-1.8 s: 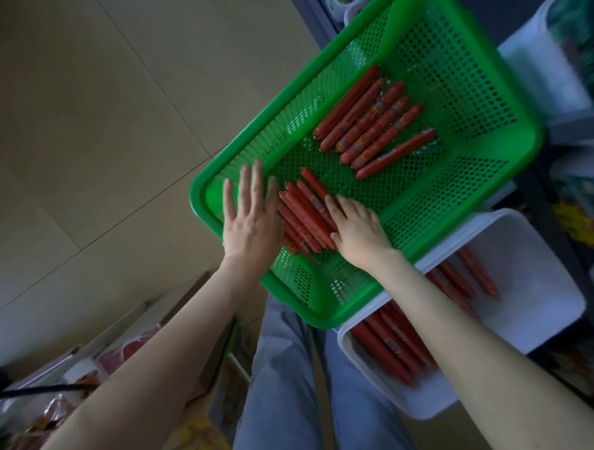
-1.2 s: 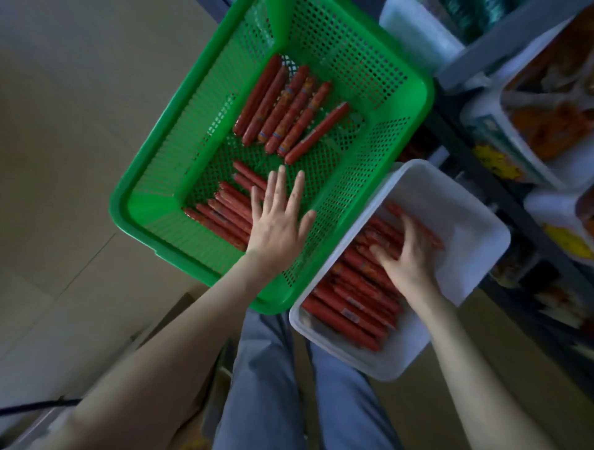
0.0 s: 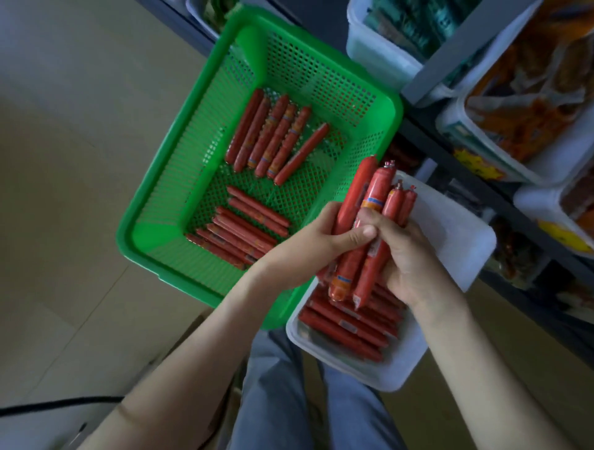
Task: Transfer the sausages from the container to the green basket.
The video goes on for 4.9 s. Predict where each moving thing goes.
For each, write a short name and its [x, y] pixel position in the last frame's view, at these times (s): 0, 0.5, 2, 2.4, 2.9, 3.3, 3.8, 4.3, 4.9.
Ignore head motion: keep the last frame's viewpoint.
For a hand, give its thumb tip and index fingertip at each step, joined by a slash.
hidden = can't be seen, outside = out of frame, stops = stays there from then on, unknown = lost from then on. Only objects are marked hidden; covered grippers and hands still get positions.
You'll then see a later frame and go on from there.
bunch of red sausages: [367, 232] [249, 210] [177, 230] [195, 222] [197, 230] [158, 232] [188, 226] [212, 207] [213, 203]
red wrapped sausage: hidden hidden hidden hidden hidden hidden [224, 222] [267, 196] [260, 230]
left hand: [375, 232]/[361, 222] [277, 213]/[270, 200] [215, 235]/[204, 223] [244, 239]/[214, 214] [237, 243]/[211, 223] [204, 238]/[175, 227] [230, 235]/[218, 223] [246, 221]/[233, 208] [246, 212]/[226, 206]
right hand: [355, 214]/[345, 214] [261, 189]/[254, 196] [266, 215]/[264, 192] [225, 216]/[218, 201] [235, 221]/[223, 217] [278, 272]/[262, 260] [205, 216]/[200, 211] [258, 182]/[256, 188] [255, 216]/[258, 203]

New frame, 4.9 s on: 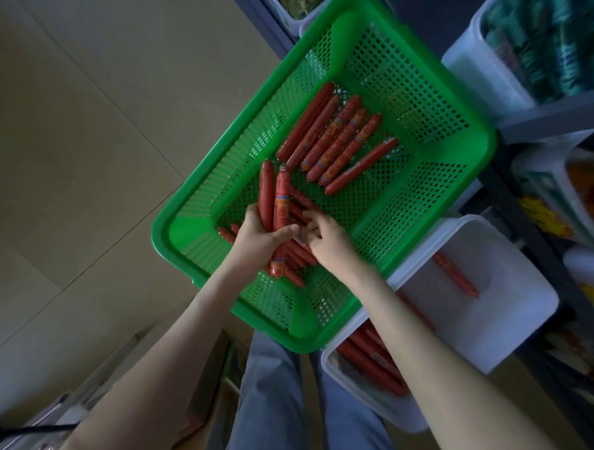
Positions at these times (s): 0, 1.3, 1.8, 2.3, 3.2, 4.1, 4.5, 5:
bunch of red sausages: [275, 215] [310, 192] [250, 192] hidden hidden hidden hidden hidden
bunch of red sausages: hidden hidden hidden hidden hidden [448, 302] [410, 242] [377, 187]
red wrapped sausage: hidden hidden hidden [351, 192] [365, 185] stops
left hand: [298, 224]/[274, 211] [319, 227]/[310, 195] [269, 220]/[256, 198] [295, 239]/[293, 195] [396, 314]/[405, 264] [415, 325]/[413, 275] [310, 258]/[312, 229] [309, 223]/[310, 192]
right hand: [301, 226]/[303, 210] [340, 172]/[351, 156] [276, 240]/[280, 211] [336, 191]/[348, 187] [401, 298]/[458, 266] [450, 313]/[453, 307] [402, 247]/[408, 243] [369, 192]/[395, 184]

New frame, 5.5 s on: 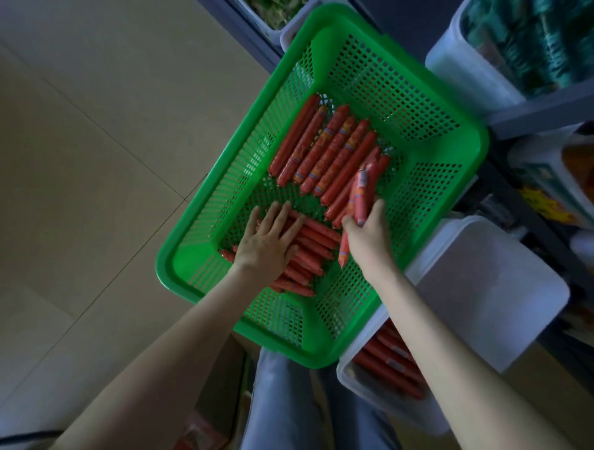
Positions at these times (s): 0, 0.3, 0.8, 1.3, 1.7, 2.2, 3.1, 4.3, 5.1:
bunch of red sausages: [358, 209] [296, 234] [295, 228] [295, 228] [295, 228] [295, 228] [295, 228] hidden hidden
bunch of red sausages: hidden hidden hidden [401, 322] [397, 332] [437, 330] [410, 279] [302, 250] [296, 239]
red wrapped sausage: hidden hidden hidden hidden hidden hidden [418, 288] [339, 231] [372, 179]
left hand: [299, 242]/[304, 209] [256, 255]/[252, 219] [278, 272]/[276, 233] [393, 341]/[395, 295] [379, 321]/[389, 287] [402, 330]/[400, 289] [395, 298]/[398, 304] [299, 261]/[296, 217] [382, 322]/[376, 277]
right hand: [345, 216]/[359, 200] [296, 257]/[296, 222] [284, 287]/[283, 244] [386, 340]/[421, 296] [380, 351]/[389, 314] [415, 317]/[418, 313] [398, 261]/[397, 264] [315, 212]/[338, 199] [407, 300]/[441, 266]

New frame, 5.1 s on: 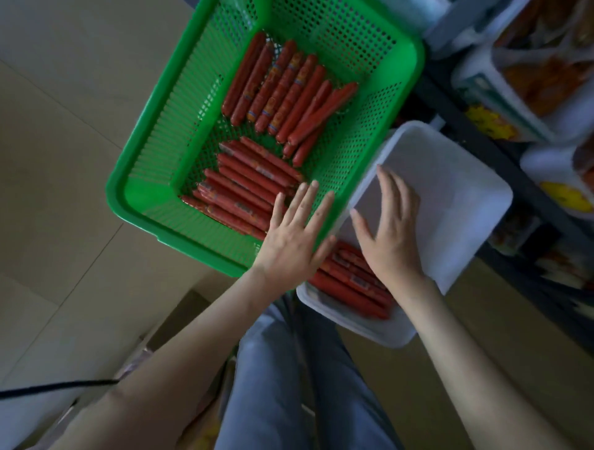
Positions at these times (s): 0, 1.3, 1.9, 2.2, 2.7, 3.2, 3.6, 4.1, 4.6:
bunch of red sausages: [351, 281] [418, 226] [359, 168] [329, 157] [275, 159] [178, 217] [178, 218] [226, 195] [217, 196]
red wrapped sausage: hidden hidden hidden hidden hidden hidden hidden [259, 181] [250, 194]
left hand: [334, 233]/[328, 195] [411, 234]/[402, 226] [350, 181]/[349, 162] [326, 172]/[324, 155] [256, 172]/[260, 162] [188, 214]/[186, 209] [187, 215]/[188, 208] [239, 199]/[240, 182] [240, 186]/[231, 182]
right hand: [353, 206]/[382, 167] [409, 237]/[394, 217] [364, 174]/[348, 169] [320, 166]/[311, 155] [287, 158]/[289, 152] [241, 210]/[242, 195] [244, 211]/[242, 203] [244, 175]/[236, 157] [225, 203]/[228, 158]

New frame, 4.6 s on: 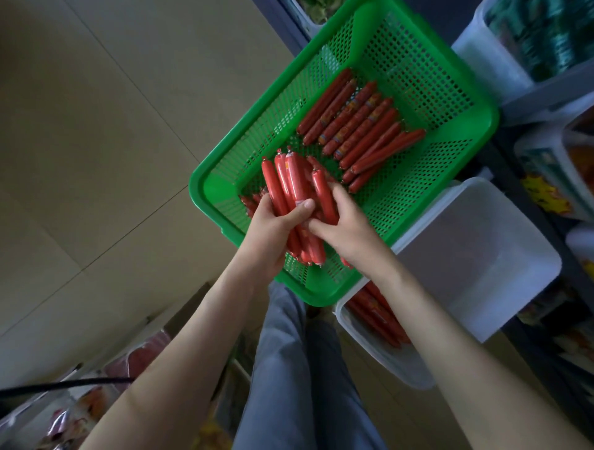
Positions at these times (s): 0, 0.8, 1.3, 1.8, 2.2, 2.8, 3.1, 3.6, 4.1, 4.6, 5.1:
bunch of red sausages: [293, 208] [262, 206] [294, 164] [323, 170] [263, 151] [239, 197] [246, 218] [291, 183] [245, 192] [194, 242] [215, 234]
red wrapped sausage: [329, 213] [299, 199] [369, 135] [371, 113] [368, 121] [285, 214] [308, 195] [310, 174] [249, 174] [203, 241] [225, 234]
red wrapped sausage: hidden hidden hidden hidden hidden hidden hidden hidden hidden [281, 222] [283, 235]
left hand: [317, 204]/[301, 196] [269, 204]/[270, 196] [304, 161]/[303, 155] [333, 164]/[328, 157] [273, 150]/[267, 140] [247, 195]/[247, 185] [254, 214]/[253, 206] [299, 180]/[298, 171] [261, 185]/[262, 185] [207, 238]/[202, 225] [230, 231]/[222, 219]
right hand: [299, 216]/[309, 176] [292, 193]/[282, 181] [358, 138]/[376, 124] [350, 145]/[337, 146] [353, 139]/[368, 130] [288, 239]/[297, 219] [304, 202]/[305, 203] [304, 167]/[304, 171] [259, 177]/[255, 159] [286, 245]/[296, 221] [283, 247]/[287, 230]

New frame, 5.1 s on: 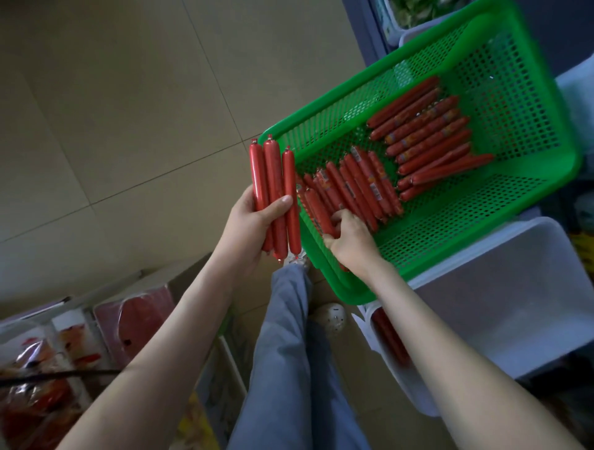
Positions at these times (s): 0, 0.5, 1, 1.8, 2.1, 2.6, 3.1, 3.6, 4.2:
bunch of red sausages: [275, 199] [342, 156] [295, 148] [264, 196] [311, 179] [367, 183] [384, 219] [354, 199] [329, 181]
red wrapped sausage: [291, 200] [364, 160] [318, 149] [280, 194] [330, 179] [389, 188] [398, 233] [365, 201] [379, 200]
red wrapped sausage: [325, 223] [453, 181] [455, 182] [455, 182] hidden hidden hidden hidden hidden
red wrapped sausage: hidden hidden [327, 201] [349, 211] [459, 177] [462, 189] stops
red wrapped sausage: hidden hidden hidden hidden hidden hidden [379, 216] [454, 177] [452, 177]
left hand: [290, 200]/[286, 186] [358, 159]/[353, 143] [312, 151]/[307, 136] [279, 193]/[273, 179] [328, 180]/[322, 165] [385, 187]/[380, 175] [396, 229]/[397, 209] [359, 206]/[361, 185] [337, 195]/[319, 169]
right hand: [324, 234]/[331, 218] [446, 182]/[456, 182] [333, 214]/[336, 189] [345, 186]/[345, 170] [469, 152]/[474, 152] [435, 167]/[447, 154] [413, 172]/[402, 186] [449, 157]/[481, 156] [362, 189]/[361, 180]

